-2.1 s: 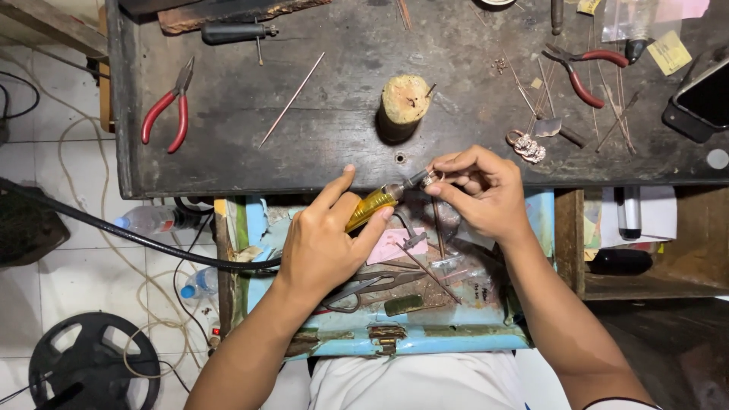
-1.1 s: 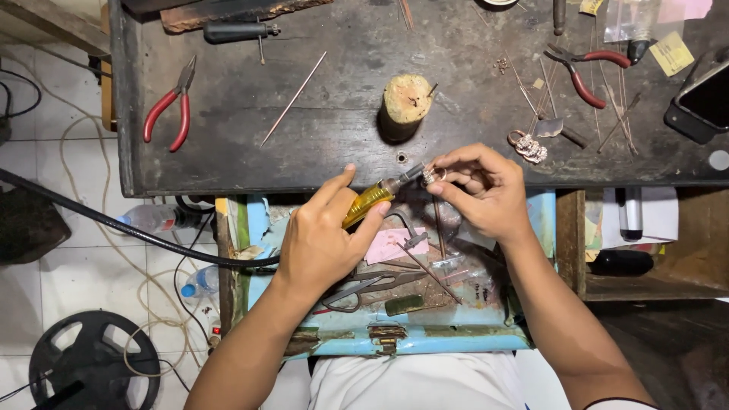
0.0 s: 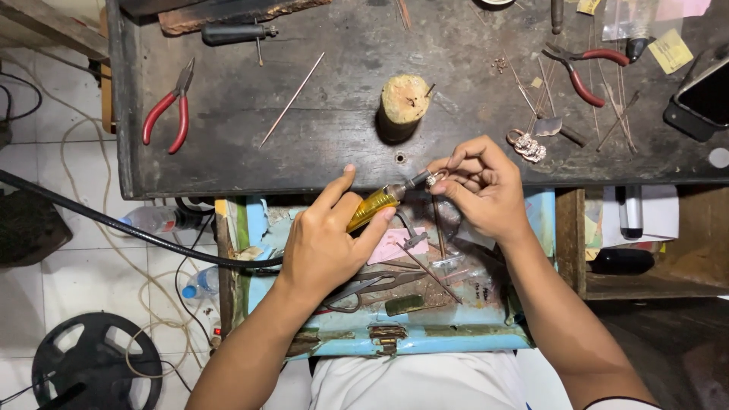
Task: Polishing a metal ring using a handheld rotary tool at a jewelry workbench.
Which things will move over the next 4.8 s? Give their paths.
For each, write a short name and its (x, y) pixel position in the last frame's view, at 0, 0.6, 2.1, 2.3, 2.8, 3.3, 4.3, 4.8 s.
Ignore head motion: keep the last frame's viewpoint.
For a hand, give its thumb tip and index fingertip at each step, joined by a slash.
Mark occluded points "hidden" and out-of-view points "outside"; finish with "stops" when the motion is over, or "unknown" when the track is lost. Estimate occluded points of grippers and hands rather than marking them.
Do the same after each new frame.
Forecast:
right hand: (434, 181)/(453, 162) (434, 182)/(454, 163) (431, 182)/(440, 164) (431, 183)/(440, 165) (431, 183)/(440, 165) (431, 183)/(440, 164) (430, 182)/(439, 160) (429, 181)/(435, 155)

